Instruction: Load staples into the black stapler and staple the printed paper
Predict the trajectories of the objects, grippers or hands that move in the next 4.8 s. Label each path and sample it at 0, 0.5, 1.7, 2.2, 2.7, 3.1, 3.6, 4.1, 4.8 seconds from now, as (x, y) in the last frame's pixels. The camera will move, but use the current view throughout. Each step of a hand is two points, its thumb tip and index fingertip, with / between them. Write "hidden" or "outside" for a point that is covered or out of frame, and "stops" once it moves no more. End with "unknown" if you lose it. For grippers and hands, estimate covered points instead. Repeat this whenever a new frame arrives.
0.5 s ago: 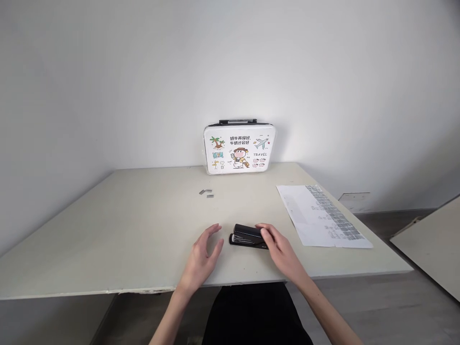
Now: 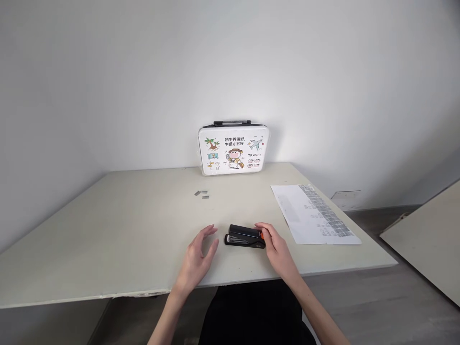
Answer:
black stapler with orange button: (245, 237) (245, 237) (240, 243) (241, 233) (202, 203) (197, 201) stops
strip of silver staples: hidden hidden (199, 243) (197, 243) (196, 244) (195, 241) (195, 243) (282, 212) (326, 204)
left hand: (216, 240)/(215, 228) (213, 236)/(212, 228) (200, 231)/(205, 229) (224, 244)/(223, 227) (190, 235)/(193, 230) (185, 235)/(193, 226) (192, 234)/(200, 225) stops
right hand: (264, 229)/(255, 227) (251, 239)/(249, 231) (259, 250)/(246, 243) (245, 238)/(244, 230) (205, 208)/(205, 201) (202, 225)/(200, 221) (202, 242)/(197, 242) (285, 218)/(284, 218) (325, 209)/(327, 214)

